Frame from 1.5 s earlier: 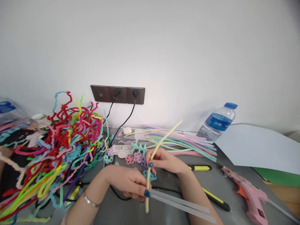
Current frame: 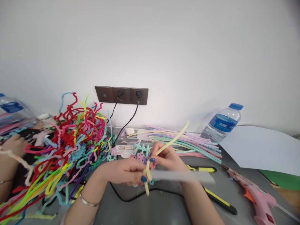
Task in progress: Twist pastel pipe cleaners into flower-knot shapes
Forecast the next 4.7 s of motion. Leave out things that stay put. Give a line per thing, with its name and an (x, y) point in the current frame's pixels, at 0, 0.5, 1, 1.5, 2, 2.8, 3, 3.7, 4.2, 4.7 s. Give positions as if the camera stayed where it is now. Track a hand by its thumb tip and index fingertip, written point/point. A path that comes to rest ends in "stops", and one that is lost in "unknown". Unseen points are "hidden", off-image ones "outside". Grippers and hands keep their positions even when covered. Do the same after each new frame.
pale yellow pipe cleaner: (157, 153) (178, 158) (156, 150) (152, 162) (149, 147) (144, 148) (142, 142) (145, 174) (142, 137) (143, 150)
pair of translucent glue sticks: (177, 176) (171, 163) (165, 152) (158, 143) (152, 135) (155, 140) (150, 132) (163, 177) (148, 130) hidden
left hand: (149, 178)/(143, 185) (140, 158)/(136, 167) (145, 162)/(144, 170) (143, 172)/(135, 179) (140, 146)/(141, 151) (140, 153)/(142, 158) (140, 144)/(141, 148) (142, 178)/(135, 185) (140, 142)/(138, 148) (141, 154)/(135, 160)
right hand: (150, 158)/(154, 160) (151, 156)/(150, 160) (149, 152)/(153, 154) (150, 161)/(150, 165) (151, 147)/(154, 152) (152, 149)/(152, 154) (151, 147)/(148, 151) (148, 161)/(153, 163) (152, 142)/(146, 143) (150, 146)/(149, 150)

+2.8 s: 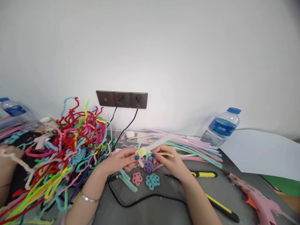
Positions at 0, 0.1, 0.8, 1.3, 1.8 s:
pale yellow pipe cleaner: (143, 152) (142, 146) (145, 178) (142, 141) (143, 154)
pair of translucent glue sticks: (155, 144) (150, 136) (163, 181) (148, 134) hidden
left hand: (139, 157)/(142, 162) (139, 148)/(141, 152) (141, 182)/(134, 189) (140, 145)/(138, 152) (141, 158)/(135, 164)
right hand: (151, 153)/(152, 158) (151, 151)/(148, 155) (148, 165)/(153, 167) (152, 146)/(146, 147) (150, 150)/(148, 154)

